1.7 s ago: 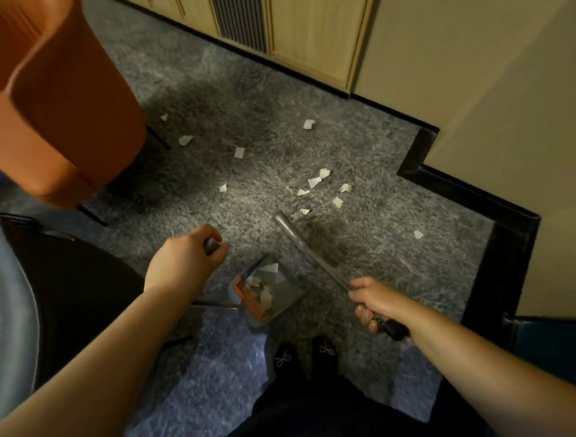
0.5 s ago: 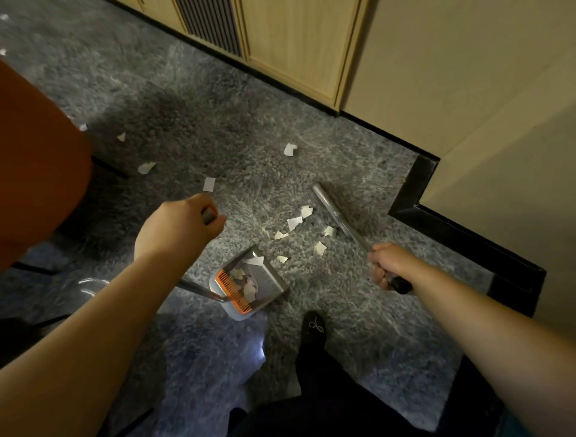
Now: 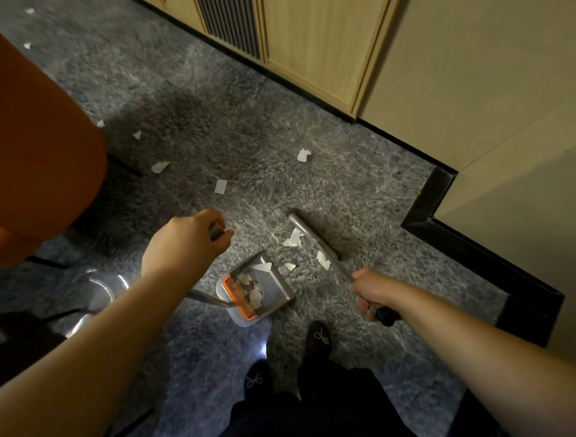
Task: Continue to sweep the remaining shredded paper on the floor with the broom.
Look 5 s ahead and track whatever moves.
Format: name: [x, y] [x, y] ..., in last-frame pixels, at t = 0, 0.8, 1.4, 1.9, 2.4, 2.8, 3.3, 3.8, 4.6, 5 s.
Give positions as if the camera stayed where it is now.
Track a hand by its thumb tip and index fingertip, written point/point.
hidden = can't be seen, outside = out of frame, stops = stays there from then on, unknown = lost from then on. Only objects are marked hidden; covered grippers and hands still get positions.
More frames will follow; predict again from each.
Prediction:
gray broom with metal handle: [330, 256] [259, 353] [396, 371] [559, 412] [544, 383] [530, 380] [462, 288] [346, 183] [334, 62] [323, 75]
gray dustpan with orange comb: [252, 289] [207, 357] [350, 383] [515, 402] [554, 390] [544, 387] [441, 295] [297, 185] [283, 66] [283, 49]
left hand: [231, 228]/[219, 231] [194, 284]/[185, 285] [341, 326]/[336, 313] [537, 351]/[521, 330] outside/[563, 321] [553, 325]/[546, 314] [420, 231]/[411, 227] [267, 153]/[259, 152] [262, 33]/[257, 35] [257, 24]/[251, 23]
right hand: [353, 285]/[349, 283] [288, 404]/[294, 381] outside/[408, 421] outside outside/[543, 430] outside/[542, 425] [494, 341]/[479, 327] [376, 218]/[372, 208] [355, 78]/[350, 74] [348, 82]/[342, 87]

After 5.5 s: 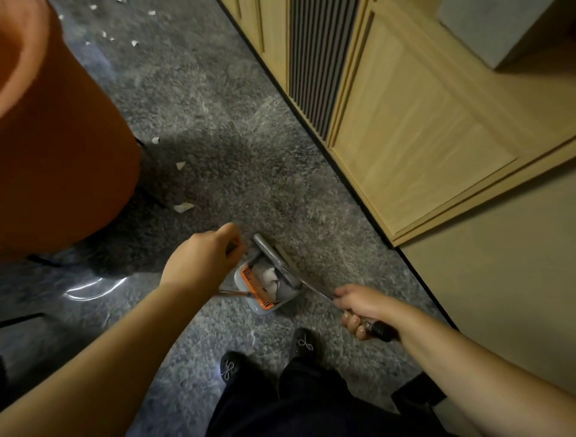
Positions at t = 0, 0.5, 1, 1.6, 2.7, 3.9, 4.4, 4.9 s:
gray broom with metal handle: [304, 279] [236, 264] [195, 269] [129, 318] [118, 258] [141, 112] [152, 156] [142, 180]
gray dustpan with orange comb: [265, 283] [143, 315] [28, 390] outside [1, 304] [68, 141] [66, 152] [71, 175]
white paper scrap: [270, 275] [207, 288] [150, 343] [151, 343] hidden hidden hidden hidden
square paper scrap: [229, 254] [229, 254] [229, 254] [197, 292] [168, 252] hidden hidden hidden
triangular paper scrap: [181, 165] [181, 165] [181, 165] [181, 165] [181, 165] hidden [169, 190] [167, 205]
left hand: [241, 244]/[231, 246] [84, 286]/[68, 290] outside outside outside [33, 137]/[20, 138] [36, 142]/[22, 144] [27, 153]/[13, 156]
right hand: [337, 303]/[330, 291] [261, 283]/[261, 271] [216, 282]/[218, 274] [165, 320]/[159, 323] [149, 262]/[151, 254] [158, 112]/[158, 118] [172, 156]/[174, 157] [177, 174]/[177, 175]

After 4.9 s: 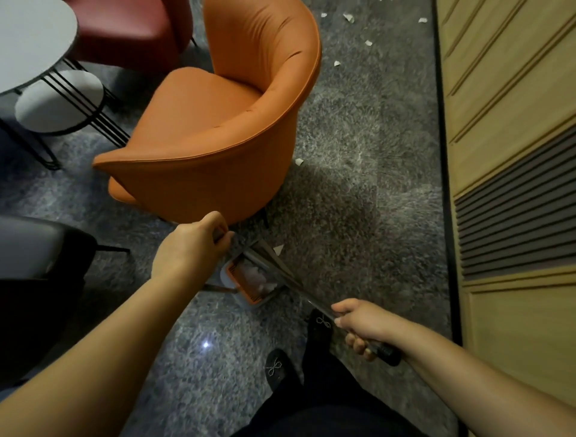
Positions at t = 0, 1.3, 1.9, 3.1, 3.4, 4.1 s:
gray broom with metal handle: [297, 287] [319, 282] [323, 284] [421, 146] [404, 131] [372, 118]
gray dustpan with orange comb: [251, 278] [247, 287] [274, 278] [403, 126] [392, 118] [393, 112]
left hand: [230, 231]/[218, 231] [234, 237]/[223, 241] [256, 222]/[244, 223] [375, 86]/[366, 89] [363, 81]/[357, 80] [356, 104]/[356, 106]
right hand: [338, 319]/[332, 304] [345, 321]/[342, 304] [357, 305]/[348, 294] [453, 164]/[444, 161] [429, 144]/[420, 142] [393, 126]/[391, 135]

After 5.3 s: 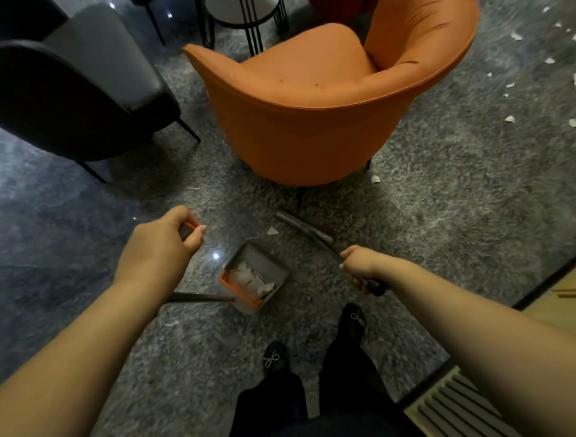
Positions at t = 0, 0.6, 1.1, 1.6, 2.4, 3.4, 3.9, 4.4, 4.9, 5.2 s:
gray broom with metal handle: [322, 243] [294, 280] [293, 286] [378, 277] [486, 170] [493, 190] [502, 196] [558, 159] outside outside
gray dustpan with orange comb: [250, 279] [225, 283] [222, 288] [309, 265] [454, 159] [478, 148] [478, 151] [545, 92] outside outside
white paper scrap: [375, 179] [375, 179] [375, 179] [375, 179] [375, 179] [419, 161] [483, 135] [557, 74] outside outside
left hand: [204, 225]/[194, 231] [192, 213]/[179, 221] [197, 225]/[185, 230] [282, 198]/[271, 202] [457, 107]/[448, 108] [477, 92]/[467, 92] [481, 97]/[473, 97] [533, 52]/[523, 51] outside outside
right hand: [345, 266]/[341, 267] [323, 302]/[320, 288] [330, 315]/[326, 299] [407, 313]/[399, 298] [511, 190]/[501, 185] [539, 222]/[529, 223] [541, 231]/[534, 227] outside outside outside

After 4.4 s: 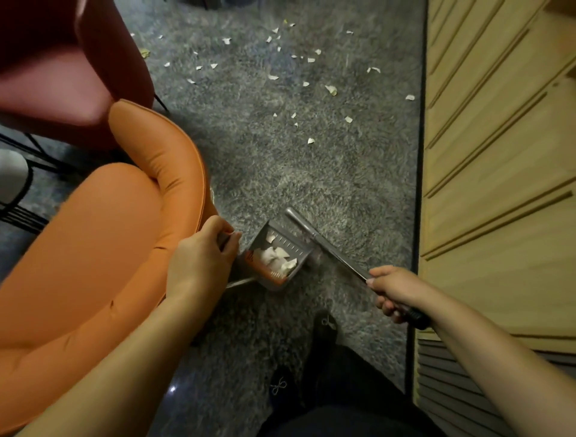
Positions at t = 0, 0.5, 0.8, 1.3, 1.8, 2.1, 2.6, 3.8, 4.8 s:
gray broom with metal handle: [336, 254] [355, 173] [359, 129] [349, 74] [353, 41] [347, 31] [329, 30] [320, 45] [300, 16]
gray dustpan with orange comb: [274, 258] [307, 150] [314, 99] [303, 37] [310, 14] [311, 12] [309, 7] [290, 13] outside
white paper scrap: [271, 238] [305, 135] [311, 85] hidden hidden hidden hidden hidden hidden
left hand: [238, 232]/[231, 236] [278, 121]/[270, 125] [283, 71]/[276, 75] [285, 13]/[279, 16] outside outside outside outside outside
right hand: [368, 281]/[366, 269] [386, 187]/[384, 185] [385, 140]/[383, 142] [369, 79]/[368, 84] [367, 45]/[364, 51] [360, 31]/[356, 40] [343, 32]/[342, 42] [335, 49]/[332, 53] [315, 17]/[313, 22]

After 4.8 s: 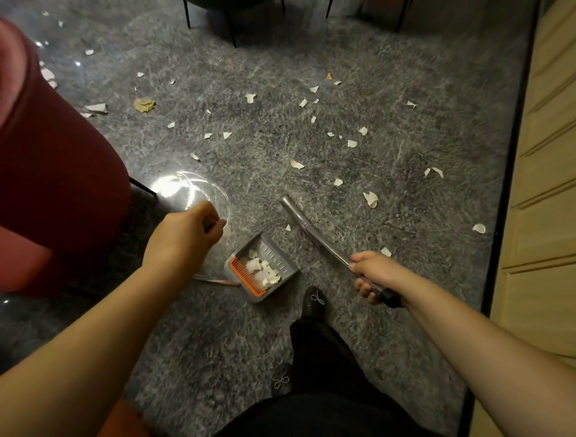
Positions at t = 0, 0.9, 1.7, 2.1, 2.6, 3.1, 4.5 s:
gray broom with metal handle: [324, 242] [289, 196] [356, 208] [436, 228] [479, 234] [482, 225] outside
gray dustpan with orange comb: [259, 268] [257, 184] [301, 182] [386, 195] [451, 196] [470, 191] outside
left hand: [224, 222]/[214, 224] [234, 148]/[225, 149] [288, 144]/[279, 143] [383, 154]/[376, 149] [467, 158]/[457, 154] [478, 147]/[470, 142] outside
right hand: [350, 266]/[347, 255] [316, 209]/[312, 207] [375, 239]/[375, 233] [452, 260]/[453, 256] [489, 258]/[475, 259] [508, 255]/[495, 253] outside

